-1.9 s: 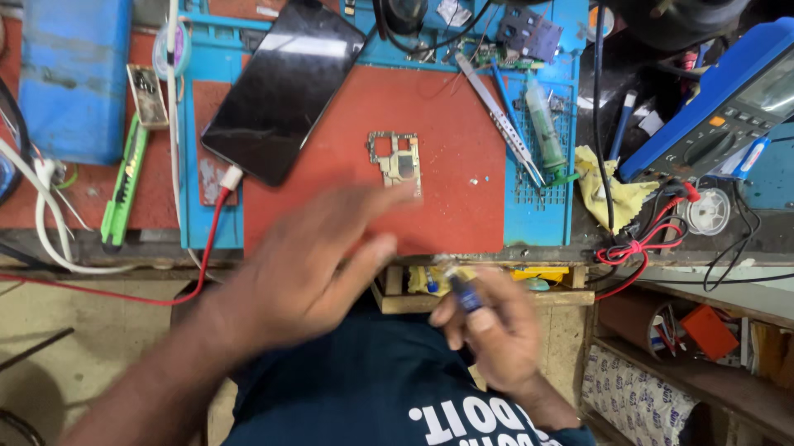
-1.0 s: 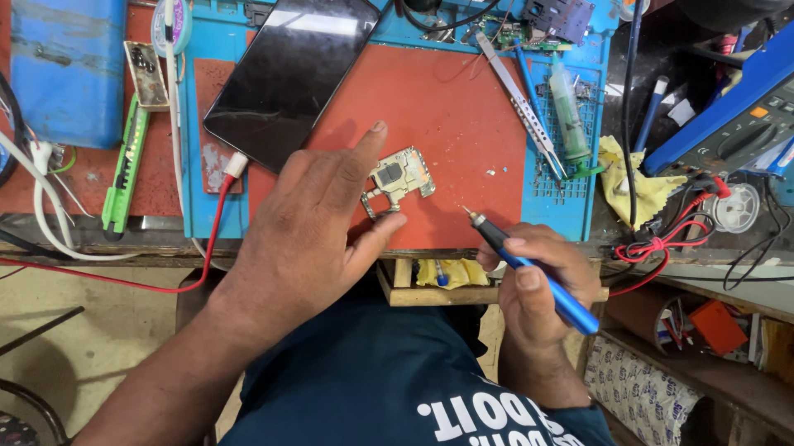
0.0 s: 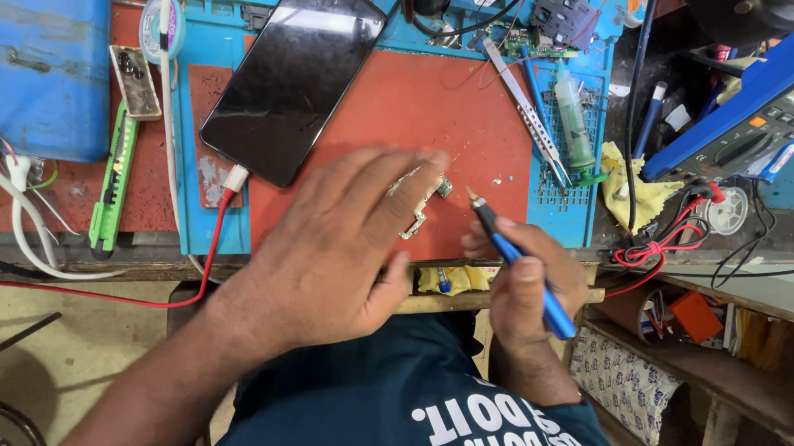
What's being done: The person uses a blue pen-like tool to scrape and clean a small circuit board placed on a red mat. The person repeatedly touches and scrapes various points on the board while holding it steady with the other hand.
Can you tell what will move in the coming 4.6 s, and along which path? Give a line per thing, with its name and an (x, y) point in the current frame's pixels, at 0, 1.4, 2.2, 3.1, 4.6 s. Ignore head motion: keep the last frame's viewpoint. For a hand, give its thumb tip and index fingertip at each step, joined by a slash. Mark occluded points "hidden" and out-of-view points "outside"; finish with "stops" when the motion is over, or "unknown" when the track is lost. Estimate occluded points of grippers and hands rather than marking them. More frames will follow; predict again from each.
small circuit board: (419, 198) (398, 178) stops
blue pen-like tool: (521, 266) (469, 268) (459, 269) stops
left hand: (402, 256)/(439, 150) (393, 228)/(378, 129) (394, 231)/(381, 131) (395, 229)/(387, 137) (396, 230)/(384, 136)
right hand: (533, 265)/(504, 217) (438, 238)/(452, 213) (426, 234)/(440, 214) stops

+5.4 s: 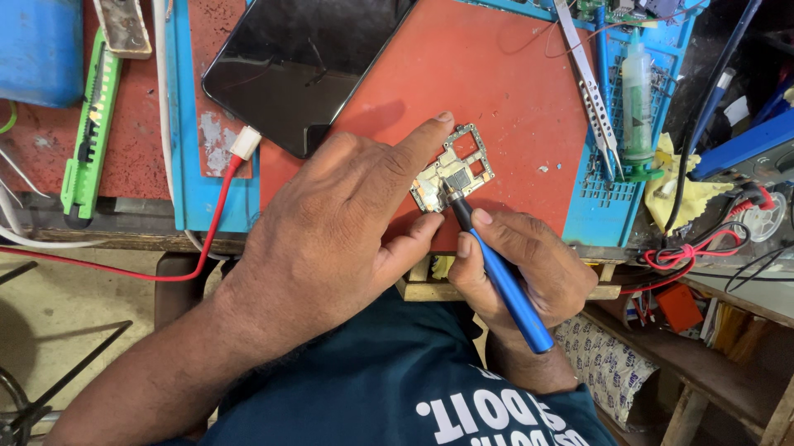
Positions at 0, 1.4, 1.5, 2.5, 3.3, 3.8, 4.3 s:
blue pen-like tool: (499, 271) (497, 272) (497, 273) (496, 273) (496, 274) (496, 273) (567, 282)
left hand: (436, 229)/(442, 125) (428, 229)/(438, 123) (428, 229)/(438, 123) (428, 227)/(438, 125) (429, 230)/(440, 125) (426, 230)/(437, 127) (432, 222)/(431, 108)
right hand: (464, 229)/(482, 211) (463, 229)/(480, 211) (463, 229)/(479, 211) (462, 229)/(478, 213) (462, 232)/(479, 214) (463, 232)/(479, 213) (553, 259)/(576, 231)

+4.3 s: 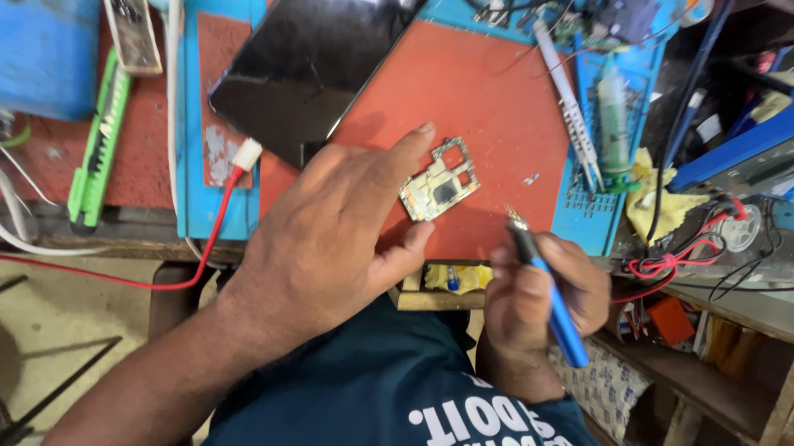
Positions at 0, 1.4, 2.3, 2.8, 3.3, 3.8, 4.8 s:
small circuit board: (439, 182) (540, 259) (535, 224) (533, 224) (535, 224) (531, 225) (526, 218)
blue pen-like tool: (548, 292) (642, 299) (576, 322) (585, 324) (635, 318) (627, 326) (561, 317)
left hand: (421, 236)/(417, 133) (483, 294)/(513, 228) (495, 265)/(521, 168) (494, 264)/(521, 173) (497, 262)/(523, 173) (495, 263)/(520, 175) (499, 271)/(516, 180)
right hand: (534, 271)/(556, 245) (576, 300)/(633, 264) (538, 282)/(556, 259) (554, 287)/(565, 263) (649, 302)/(611, 272) (612, 299)/(601, 266) (524, 269)/(547, 251)

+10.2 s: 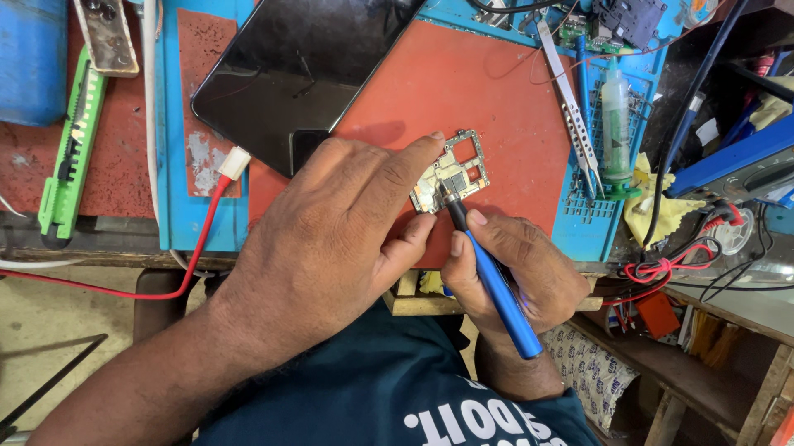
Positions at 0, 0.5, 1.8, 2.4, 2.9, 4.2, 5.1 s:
small circuit board: (449, 173) (449, 173) (449, 172) (448, 174) (440, 221) (429, 201) (433, 198)
blue pen-like tool: (491, 275) (491, 276) (490, 275) (512, 278) (566, 289) (493, 278) (494, 277)
left hand: (432, 232)/(432, 144) (432, 233)/(431, 143) (434, 232)/(432, 144) (429, 228)/(432, 142) (387, 242)/(435, 159) (429, 256)/(430, 138) (433, 257)/(432, 137)
right hand: (455, 230)/(476, 211) (455, 229)/(475, 212) (455, 229)/(474, 211) (477, 238)/(498, 222) (588, 301)/(556, 254) (460, 248)/(476, 224) (460, 240)/(477, 220)

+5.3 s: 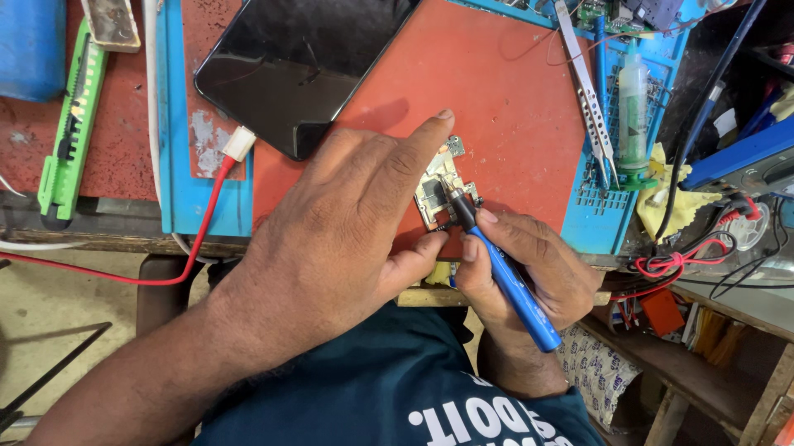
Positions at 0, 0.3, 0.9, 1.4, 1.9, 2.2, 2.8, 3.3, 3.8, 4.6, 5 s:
small circuit board: (442, 186) (442, 185) (445, 187) (445, 166) (462, 188) (474, 183) (445, 181) stops
blue pen-like tool: (504, 269) (503, 269) (529, 273) (585, 273) (563, 298) (545, 291) (508, 278) (501, 274) stops
left hand: (443, 247)/(444, 121) (444, 249)/(444, 120) (451, 251)/(446, 120) (430, 217)/(440, 102) (432, 222)/(473, 117) (442, 219)/(479, 123) (419, 206)/(449, 126) (426, 202)/(452, 121) stops
right hand: (468, 231)/(486, 209) (470, 234)/(488, 215) (521, 254)/(517, 217) (559, 253)/(572, 234) (553, 278)/(550, 244) (519, 251)/(524, 230) (469, 240)/(490, 218) (460, 234)/(483, 215) stops

